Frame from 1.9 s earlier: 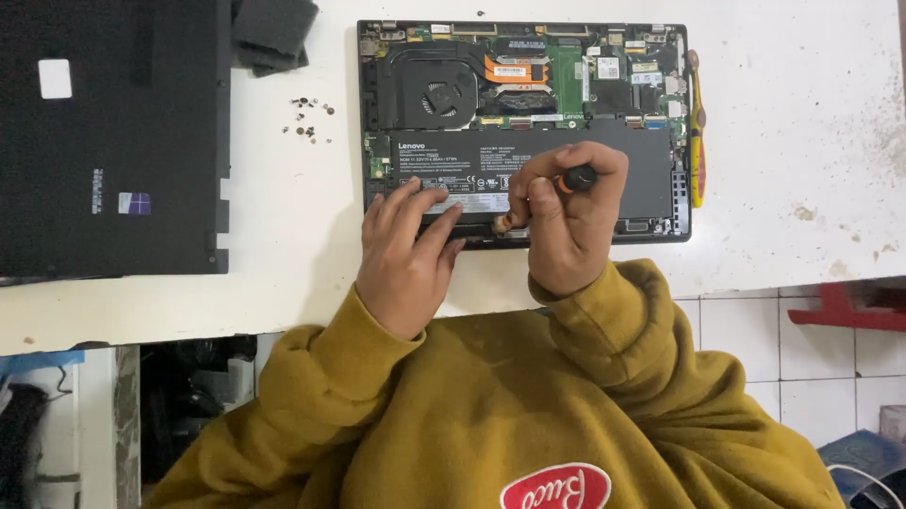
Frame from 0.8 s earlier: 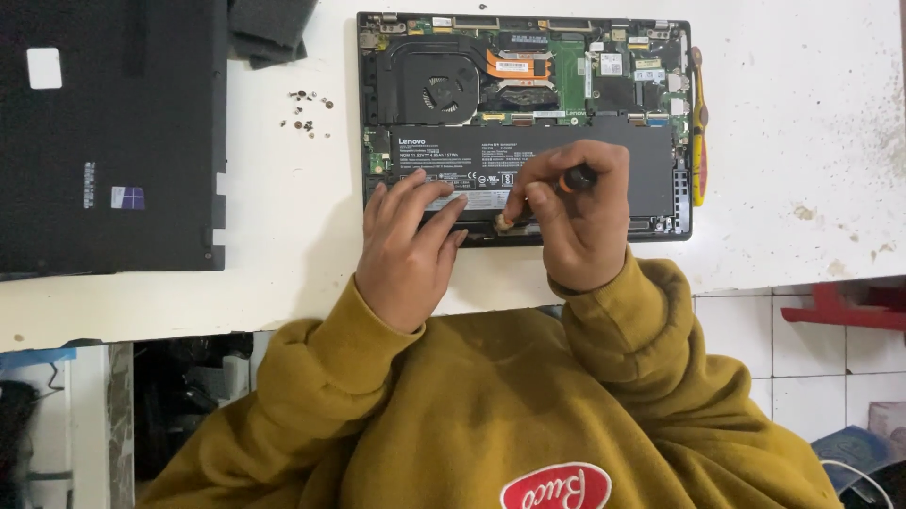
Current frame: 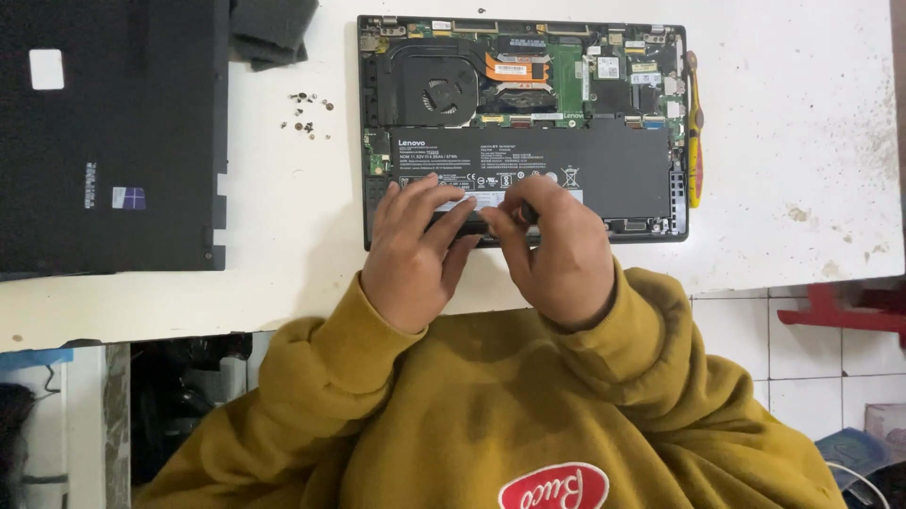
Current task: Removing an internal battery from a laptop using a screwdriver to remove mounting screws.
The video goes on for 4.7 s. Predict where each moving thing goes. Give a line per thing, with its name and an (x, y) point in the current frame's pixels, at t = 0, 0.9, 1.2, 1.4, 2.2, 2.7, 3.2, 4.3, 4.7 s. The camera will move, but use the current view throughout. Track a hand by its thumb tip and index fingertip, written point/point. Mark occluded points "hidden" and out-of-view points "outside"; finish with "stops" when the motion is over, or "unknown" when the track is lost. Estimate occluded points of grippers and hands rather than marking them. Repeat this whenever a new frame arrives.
orange and black screwdriver: (515, 216) hidden hidden hidden (496, 218) hidden hidden hidden hidden
left hand: (474, 237)/(473, 206) (521, 232)/(524, 225) (520, 233)/(512, 224) (518, 229)/(500, 226) (514, 216)/(510, 209) (509, 224)/(517, 189) (521, 231)/(513, 226) (529, 223)/(497, 227) (516, 226)/(504, 231)
right hand: (487, 211)/(512, 202) (503, 222)/(507, 227) (499, 222)/(510, 224) (508, 222)/(507, 230) (536, 197)/(514, 209) (510, 215)/(490, 211) (521, 218)/(504, 219) (540, 220)/(526, 222) (560, 218)/(522, 237)

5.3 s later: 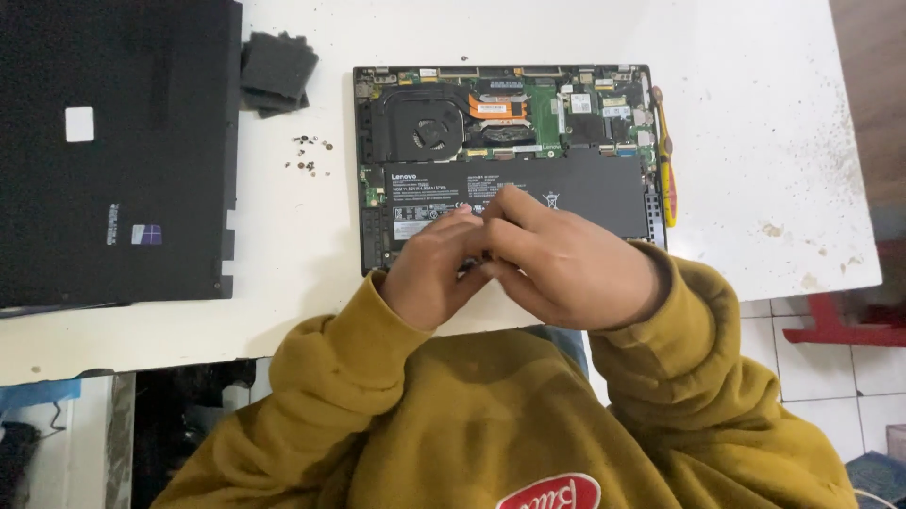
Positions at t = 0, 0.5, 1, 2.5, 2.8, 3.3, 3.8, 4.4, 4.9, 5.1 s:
orange and black screwdriver: hidden hidden hidden (472, 256) (475, 256) (478, 256) (483, 255) (481, 253) (490, 227) (478, 238)
left hand: (509, 266)/(500, 251) (513, 270)/(498, 259) (507, 268)/(501, 264) (511, 254)/(488, 240) (512, 259)/(500, 254) (501, 267)/(488, 254) (511, 250)/(485, 237) (506, 243)/(488, 228) (502, 244)/(491, 231) (506, 246)/(483, 232)
right hand: (482, 262)/(481, 252) (501, 271)/(501, 271) (488, 256)/(479, 251) (492, 239)/(466, 242) (506, 254)/(481, 255) (498, 259)/(471, 248) (493, 245)/(503, 254) (490, 239)/(495, 231) (482, 226)/(496, 218) (486, 231)/(491, 228)

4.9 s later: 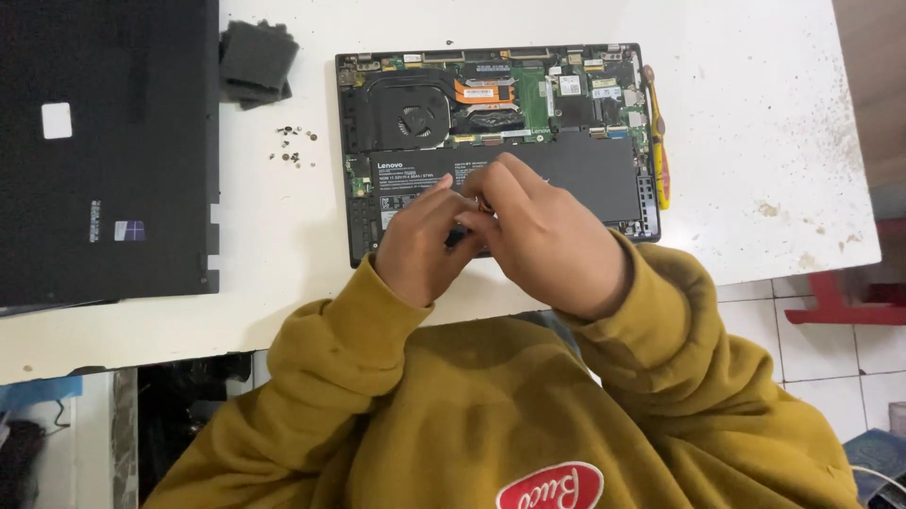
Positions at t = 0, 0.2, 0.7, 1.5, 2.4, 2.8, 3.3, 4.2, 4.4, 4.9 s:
orange and black screwdriver: (478, 212) (467, 224) hidden hidden (470, 240) (475, 233) (483, 216) (487, 226) (479, 231) (468, 237)
left hand: (492, 230)/(481, 217) (496, 232)/(472, 218) (494, 231)/(474, 217) (496, 246)/(474, 237) (500, 240)/(480, 232) (492, 244)/(476, 234) (484, 238)/(486, 219) (456, 251)/(449, 207) (493, 252)/(492, 201) (493, 224)/(472, 235)
right hand: (469, 212)/(482, 202) (473, 216)/(477, 213) (463, 223)/(471, 217) (471, 234)/(471, 240) (475, 237)/(469, 228) (473, 241)/(470, 231) (462, 219)/(471, 207) (481, 215)/(479, 200) (470, 219)/(470, 215) (471, 209)/(458, 181)

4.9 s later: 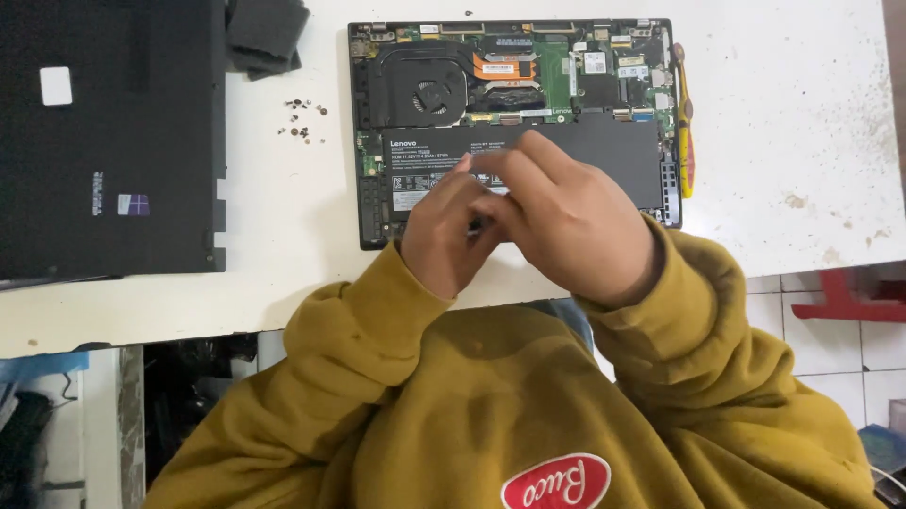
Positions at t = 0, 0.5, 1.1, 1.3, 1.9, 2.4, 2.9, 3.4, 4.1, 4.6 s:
orange and black screwdriver: (484, 221) (495, 218) (508, 214) (510, 208) (492, 217) (506, 212) (498, 221) (490, 215) (488, 224) hidden
left hand: (510, 208)/(487, 220) (501, 218)/(497, 212) (506, 230)/(510, 199) (499, 221)/(505, 205) (511, 224)/(500, 206) (501, 224)/(497, 213) (512, 220)/(497, 220) (508, 225)/(488, 208) (509, 220)/(497, 218) (503, 218)/(490, 210)
right hand: (490, 192)/(477, 161) (500, 213)/(504, 220) (501, 210)/(491, 196) (500, 204)/(489, 158) (509, 206)/(484, 190) (496, 212)/(491, 180) (513, 202)/(494, 168) (508, 210)/(481, 186) (508, 207)/(486, 182) (521, 213)/(470, 203)

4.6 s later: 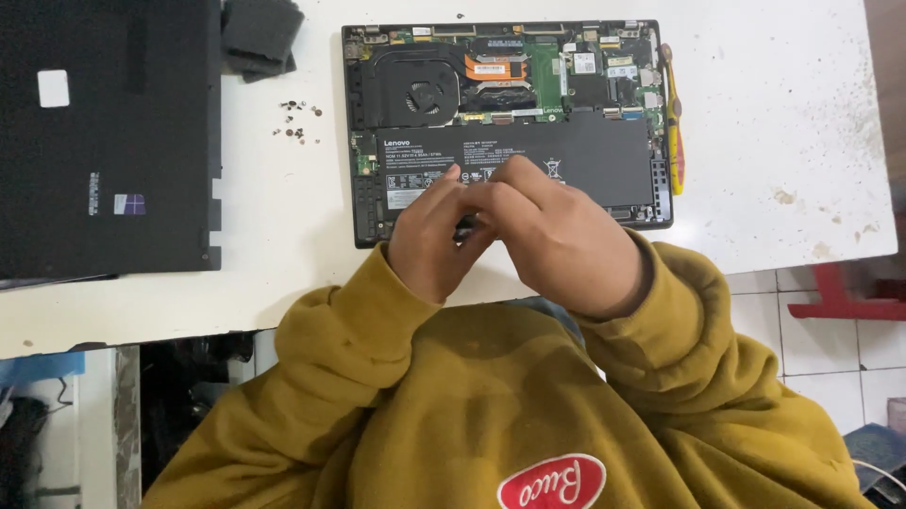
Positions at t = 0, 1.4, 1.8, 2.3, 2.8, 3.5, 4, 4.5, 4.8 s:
orange and black screwdriver: hidden (668, 209) (667, 208) (684, 198) (679, 195) (666, 198) (650, 209) (643, 202) (639, 197)
left hand: (497, 215)/(484, 207) (485, 238)/(499, 222) (481, 233)/(497, 223) (415, 204)/(392, 165) (416, 207)/(409, 175) (453, 212)/(453, 182) (485, 218)/(489, 190) (589, 223)/(604, 171) (635, 206)/(634, 196)
right hand: (513, 208)/(463, 198) (684, 192)/(707, 191) (684, 189)/(705, 189) (715, 160)/(737, 156) (716, 162)/(729, 156) (689, 176)/(710, 167) (656, 197)/(671, 190) (637, 198)/(637, 183) (642, 186)/(648, 177)

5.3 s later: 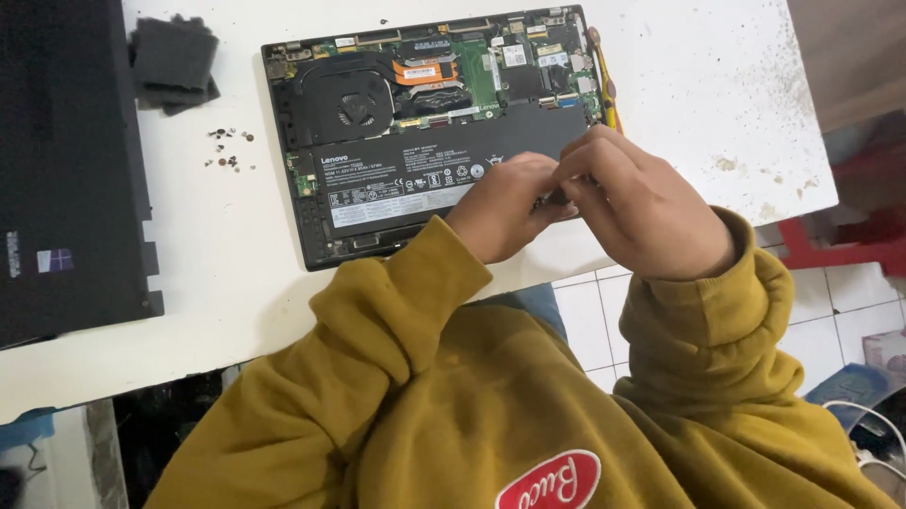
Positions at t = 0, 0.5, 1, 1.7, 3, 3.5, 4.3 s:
orange and black screwdriver: (563, 192) (572, 178) (575, 184) (581, 187) (573, 178) (576, 183) (578, 185)
right hand: (558, 183)/(558, 176) (577, 170)/(574, 153) (582, 172)/(596, 165) (585, 190)/(590, 181) (595, 154)/(594, 115) (583, 173)/(598, 165) (580, 175)/(605, 175)

